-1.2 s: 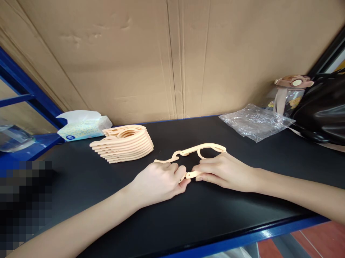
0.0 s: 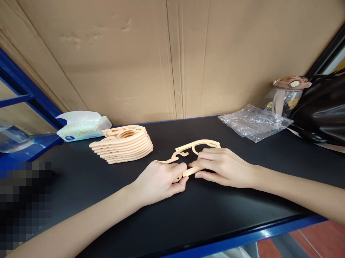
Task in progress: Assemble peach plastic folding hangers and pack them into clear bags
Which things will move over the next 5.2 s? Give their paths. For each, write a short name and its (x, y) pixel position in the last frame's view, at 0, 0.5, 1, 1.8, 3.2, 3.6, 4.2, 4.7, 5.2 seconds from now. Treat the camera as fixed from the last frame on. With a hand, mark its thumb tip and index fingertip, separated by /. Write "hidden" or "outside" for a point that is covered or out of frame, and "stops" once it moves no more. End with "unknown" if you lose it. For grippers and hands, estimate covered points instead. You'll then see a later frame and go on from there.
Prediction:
peach folding hanger body: (202, 151) (200, 159) (204, 159) (205, 159) (205, 157) (201, 157) (198, 162) (195, 165) (184, 170)
small peach hanger clip: (178, 178) (178, 180) (183, 172) (189, 160) hidden hidden hidden hidden hidden
left hand: (183, 175)/(176, 181) (182, 175)/(178, 181) (174, 183)/(178, 183) (178, 174)/(186, 185) (181, 184)/(198, 184) (180, 171)/(190, 166) (182, 167)/(176, 174) (183, 166)/(176, 172) (176, 164)/(168, 168)
right hand: (198, 175)/(193, 169) (201, 156)/(201, 160) (202, 152)/(200, 157) (206, 146)/(198, 144) (204, 150)/(196, 149) (204, 153)/(196, 153) (205, 158)/(198, 162) (204, 161)/(193, 163) (200, 177)/(187, 169)

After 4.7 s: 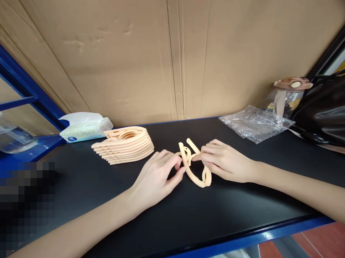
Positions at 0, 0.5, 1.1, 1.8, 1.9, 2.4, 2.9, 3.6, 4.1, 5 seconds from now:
peach folding hanger body: (196, 166) (185, 171) (192, 192) (184, 180) (181, 177) (177, 172) (178, 178) (179, 163) (179, 165) (182, 163)
small peach hanger clip: (178, 154) (178, 154) (180, 154) (197, 154) (194, 152) (198, 153) (198, 153) (198, 158) stops
left hand: (183, 167)/(177, 173) (177, 165)/(169, 169) (188, 177)/(178, 184) (178, 167)/(181, 165) (176, 164)/(178, 162) (170, 160)/(174, 157) (190, 190)/(191, 178) (185, 173)/(179, 179) (187, 175)/(181, 177) (184, 173)/(185, 175)
right hand: (205, 163)/(194, 164) (201, 179)/(188, 170) (201, 160)/(187, 157) (204, 151)/(198, 153) (206, 151)/(205, 153) (206, 156)/(198, 159) (208, 157)/(198, 162) (201, 157)/(200, 160) (202, 160)/(200, 163) (199, 164)/(200, 169)

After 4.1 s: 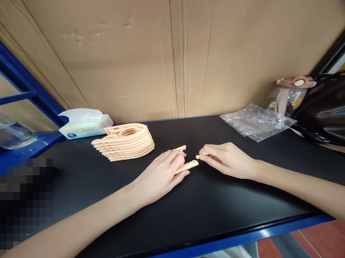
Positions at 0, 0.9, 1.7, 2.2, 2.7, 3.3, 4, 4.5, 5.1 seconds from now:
peach folding hanger body: (180, 162) (183, 160) (185, 162) (186, 163) (187, 163) (188, 166) (188, 166) (188, 167) (183, 169)
small peach hanger clip: (201, 156) (202, 157) (204, 160) (205, 161) (205, 163) (206, 164) (208, 166) (207, 168) (208, 166)
left hand: (188, 172)/(182, 174) (185, 170)/(185, 172) (188, 172)/(188, 174) (189, 173)/(194, 171) (188, 172)/(191, 173) (189, 175)/(189, 179) (189, 175)/(188, 180) (190, 176)/(189, 182) (185, 165)/(186, 167)
right hand: (203, 157)/(201, 160) (200, 161)/(201, 167) (200, 166)/(209, 169) (201, 165)/(208, 168) (202, 166)/(208, 166) unknown

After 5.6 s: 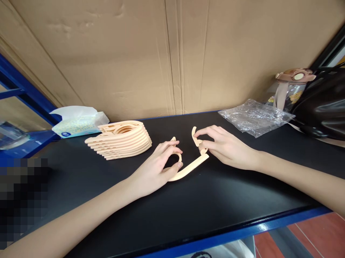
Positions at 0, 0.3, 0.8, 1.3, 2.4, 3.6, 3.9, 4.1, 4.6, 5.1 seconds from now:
peach folding hanger body: (180, 164) (180, 166) (177, 168) (176, 169) (176, 169) (176, 168) (177, 167) (178, 166) (182, 165) (188, 170)
small peach hanger clip: (198, 143) (200, 148) (197, 156) (194, 162) (188, 169) hidden hidden hidden hidden hidden
left hand: (182, 164)/(182, 158) (186, 168)/(180, 158) (188, 175)/(175, 154) (187, 167)/(174, 152) (172, 154)/(174, 154) (172, 155)/(176, 154) (175, 154)/(176, 153) (172, 151)/(176, 149) (168, 155)/(178, 146) (171, 163)/(181, 150)
right hand: (210, 147)/(203, 154) (208, 148)/(204, 158) (201, 184)/(204, 164) (201, 185)/(194, 168) (204, 178)/(196, 178) (205, 173)/(193, 177) (206, 171)/(193, 174) (206, 168)/(192, 169) (200, 158)/(192, 149) (201, 157)/(190, 144)

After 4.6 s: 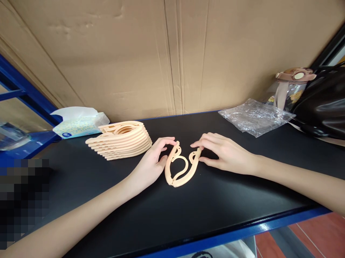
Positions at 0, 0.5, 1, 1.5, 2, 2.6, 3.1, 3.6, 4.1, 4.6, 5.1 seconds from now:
peach folding hanger body: (182, 165) (188, 170) (192, 164) (190, 155) (186, 148) (184, 154) (184, 158) (136, 120) (115, 126) stops
left hand: (168, 155)/(178, 146) (171, 163)/(181, 151) (183, 175)/(187, 147) (182, 168)/(186, 147) (179, 163)/(180, 142) (184, 169)/(184, 145) (184, 172)/(187, 144) (144, 137)/(144, 109) (117, 133)/(119, 116) (119, 134)/(123, 119) (115, 135)/(117, 116)
right hand: (200, 158)/(192, 149) (201, 157)/(190, 144) (204, 186)/(183, 147) (201, 160)/(191, 134) (200, 144)/(202, 149) (200, 150)/(202, 155) (199, 156)/(203, 160) (203, 139)/(197, 148) (198, 151)/(195, 153) stops

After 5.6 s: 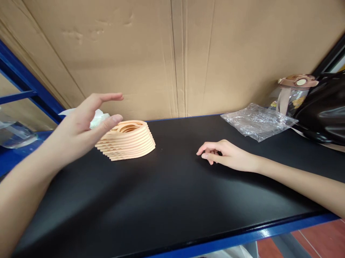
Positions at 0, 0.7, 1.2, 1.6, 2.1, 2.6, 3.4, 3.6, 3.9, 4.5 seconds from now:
clear plastic bag: (259, 122) (259, 122) (259, 122) (262, 118) (218, 139) (213, 152) (217, 154) (220, 153) (216, 155) (208, 157)
left hand: (122, 117)/(124, 100) (190, 169)/(193, 155) (189, 170)/(193, 155) unknown
right hand: (203, 156)/(199, 158) (204, 159)/(200, 160) (214, 141)/(214, 137) (254, 126)/(249, 125) (221, 159)/(211, 159) (212, 187)/(216, 185) (212, 194)/(216, 195) (210, 189)/(214, 191) (213, 196)/(206, 174) (219, 144)/(230, 151)

